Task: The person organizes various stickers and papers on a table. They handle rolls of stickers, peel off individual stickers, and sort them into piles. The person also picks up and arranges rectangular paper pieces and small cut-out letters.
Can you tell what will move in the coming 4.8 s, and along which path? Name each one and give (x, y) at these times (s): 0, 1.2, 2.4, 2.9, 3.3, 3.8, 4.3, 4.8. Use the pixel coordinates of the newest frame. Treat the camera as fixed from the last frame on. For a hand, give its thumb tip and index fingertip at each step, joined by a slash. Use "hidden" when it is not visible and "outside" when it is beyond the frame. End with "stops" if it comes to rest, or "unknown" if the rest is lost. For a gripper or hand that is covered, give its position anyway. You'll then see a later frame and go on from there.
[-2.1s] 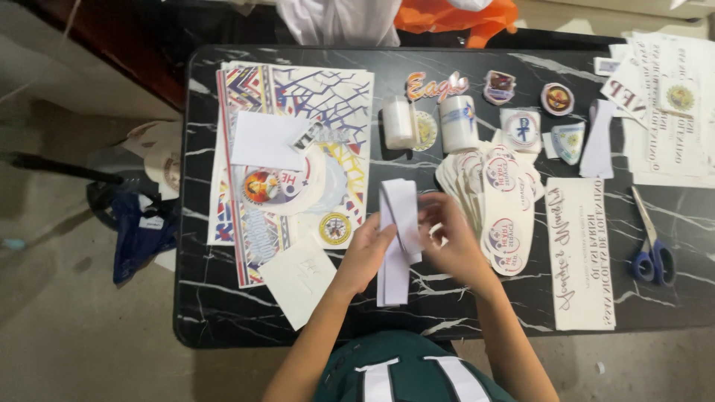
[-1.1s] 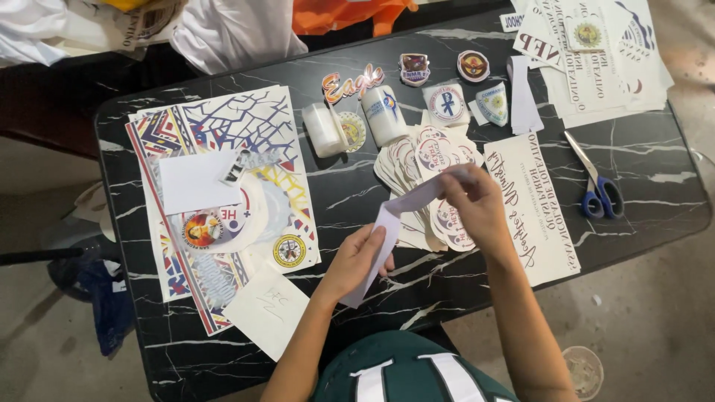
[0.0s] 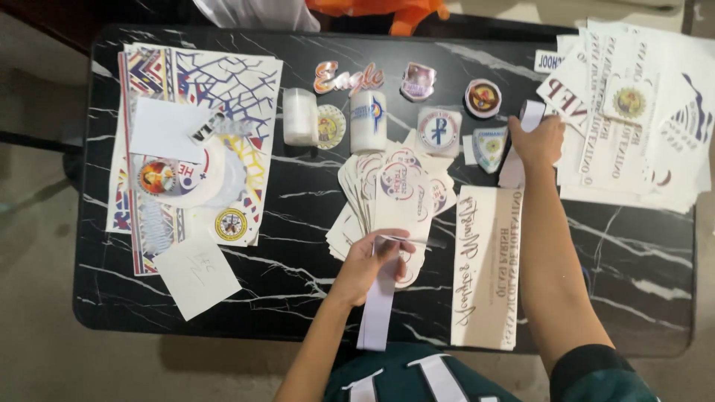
bundle of white paper strips: (381, 288) (377, 247) (333, 273) (343, 271) (345, 279) (488, 190) (539, 145) (524, 139)
white paper strips: (520, 151) (420, 230) (342, 277) hidden hidden hidden hidden hidden
left hand: (394, 240)/(405, 237) (354, 197)/(368, 180) (291, 198)/(304, 192) (303, 215)/(307, 197) (326, 233)/(318, 210) (371, 248)/(364, 222) (408, 244)/(407, 222) (418, 234)/(417, 215)
right hand: (511, 120)/(549, 118) (421, 259)/(433, 226) (348, 284)/(359, 244) (350, 291)/(352, 257) (344, 281)/(336, 240) (481, 186)/(483, 175) (529, 144)/(534, 143) (512, 142)/(541, 131)

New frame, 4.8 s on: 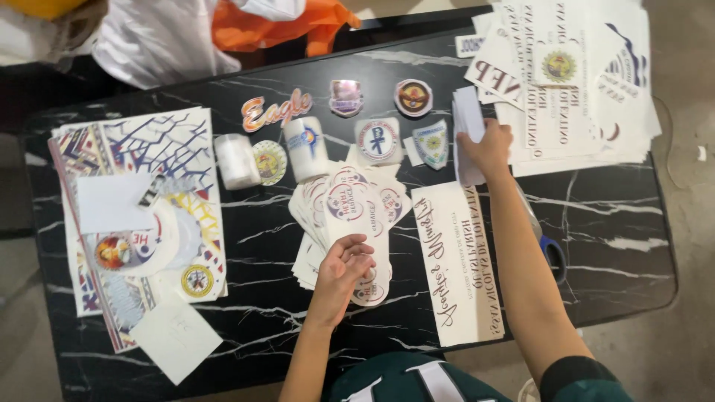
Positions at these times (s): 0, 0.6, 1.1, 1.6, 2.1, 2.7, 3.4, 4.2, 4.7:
clear CFLA sticker: (176, 178) (176, 178) (177, 189) (177, 200) (193, 253) (170, 277) (161, 300) (173, 271) (147, 268)
clear CFLA sticker: hidden hidden hidden (195, 194) (222, 224) (198, 248) (202, 288) (196, 264) hidden
left hand: (366, 259)/(366, 238) (305, 269)/(305, 255) (212, 301)/(220, 289) (189, 267)/(194, 257) (185, 254)/(192, 242) (174, 278)/(170, 274) (182, 286)/(172, 255) (165, 272)/(171, 247) (148, 276)/(154, 263)
right hand: (457, 137)/(483, 120) (388, 131)/(414, 89) (184, 181)/(171, 159) (200, 205)/(204, 190) (220, 236)/(221, 224) (199, 255)/(199, 242) (212, 295)/(204, 294) (199, 265)/(207, 247) (146, 177)/(133, 170)

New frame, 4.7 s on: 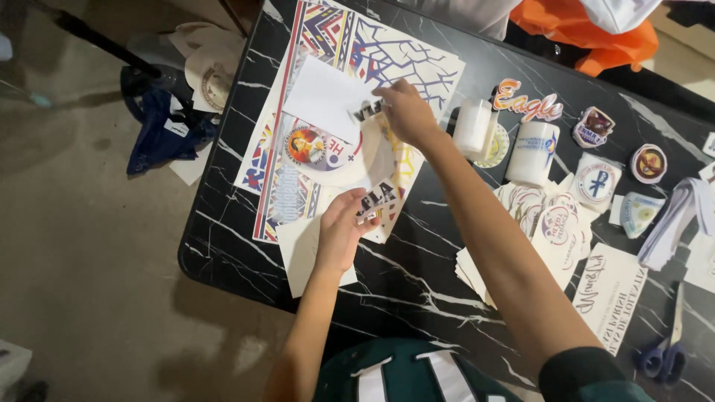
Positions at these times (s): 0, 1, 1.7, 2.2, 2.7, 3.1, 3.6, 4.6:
clear CFLA sticker: (375, 199) (404, 198) (435, 214) (420, 224) hidden hidden hidden hidden
stack of CFLA stickers: (368, 109) (447, 173) (447, 210) (444, 217) (455, 228) (469, 235) (472, 235) (482, 245)
left hand: (357, 203)/(363, 193) (385, 201)/(394, 190) (421, 216)/(432, 201) (428, 226)/(424, 188) (449, 252)/(447, 205) (453, 248)/(451, 216) (450, 237)/(457, 218) (453, 254)/(459, 235)
right hand: (385, 107)/(378, 93) (457, 170)/(439, 167) (455, 214)/(444, 205) (446, 224)/(438, 215) (471, 230)/(473, 203) (472, 256)/(474, 220) (488, 241)/(486, 218) (528, 244)/(528, 239)

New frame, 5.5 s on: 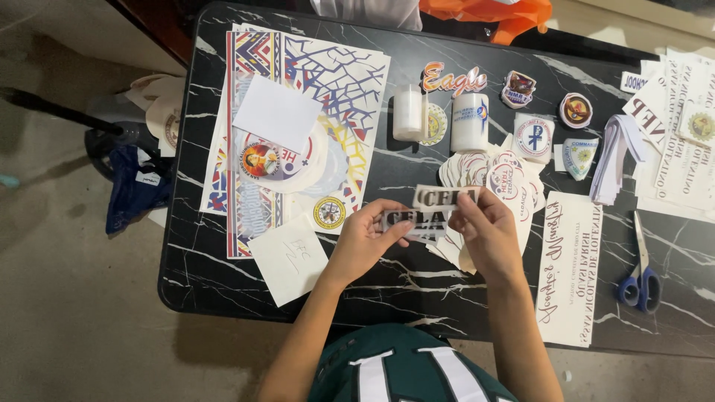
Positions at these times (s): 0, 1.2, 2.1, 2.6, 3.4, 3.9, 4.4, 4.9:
stack of CFLA stickers: (430, 209) (416, 218) (417, 219) (431, 195) (419, 218) (436, 210) (423, 204) (419, 218)
left hand: (409, 228)/(408, 214) (399, 232)/(395, 220) stops
right hand: (464, 197)/(457, 196) (433, 211)/(424, 207) (435, 213)/(423, 200) (463, 195)/(455, 196) (438, 208)/(433, 202) (463, 198)/(452, 189) (448, 189)/(442, 185) (433, 210)/(427, 205)

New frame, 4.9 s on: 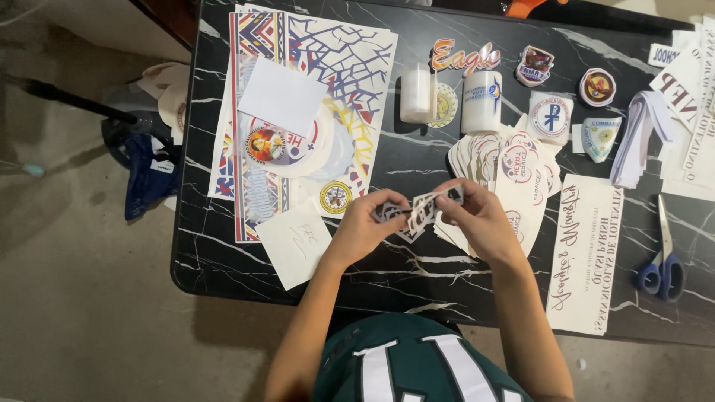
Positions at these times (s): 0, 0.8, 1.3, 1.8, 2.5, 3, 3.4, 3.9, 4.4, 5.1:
stack of CFLA stickers: (426, 209) (444, 195) (452, 190) (435, 212) (433, 198) (437, 212) (424, 208) (430, 195) (422, 165) (414, 151)
left hand: (408, 220)/(405, 208) (411, 213)/(415, 203) (411, 208)/(409, 207) (413, 214)/(408, 207) (409, 203)/(407, 196) (410, 199)/(423, 198) (405, 189)/(423, 200) (416, 177)/(419, 184) (408, 152)/(409, 154) (402, 160)/(406, 139)
right hand: (441, 200)/(435, 195) (475, 186)/(467, 182) (484, 181)/(475, 170) (459, 203)/(449, 194) (463, 194)/(453, 188) (450, 208)/(446, 196) (432, 217)/(434, 197) (444, 201)/(444, 180) (428, 179)/(434, 145) (425, 162)/(428, 146)

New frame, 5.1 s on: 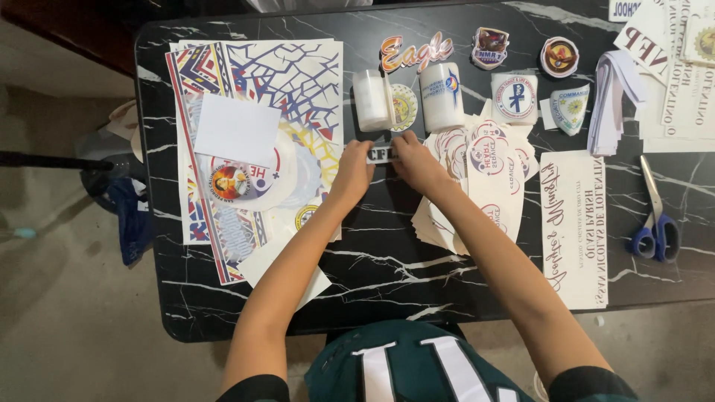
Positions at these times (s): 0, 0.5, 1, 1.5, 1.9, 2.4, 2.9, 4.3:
round orange saint sticker: (228, 183) (228, 183) (228, 183) (237, 180) (324, 189) (435, 179) (491, 153) (505, 84)
left hand: (371, 165)/(371, 143) (372, 167)/(373, 143) (338, 167)/(323, 142) (246, 194)/(222, 183) (309, 186)/(309, 175) (427, 189)/(427, 175) (484, 169)/(479, 157) (494, 96)/(489, 90)
right hand: (395, 163)/(395, 147) (400, 164)/(397, 146) (399, 162)/(396, 144) (391, 173)/(391, 137) (383, 208)/(380, 177) (482, 162)/(482, 154) (500, 100)/(546, 77) (495, 102)/(536, 83)

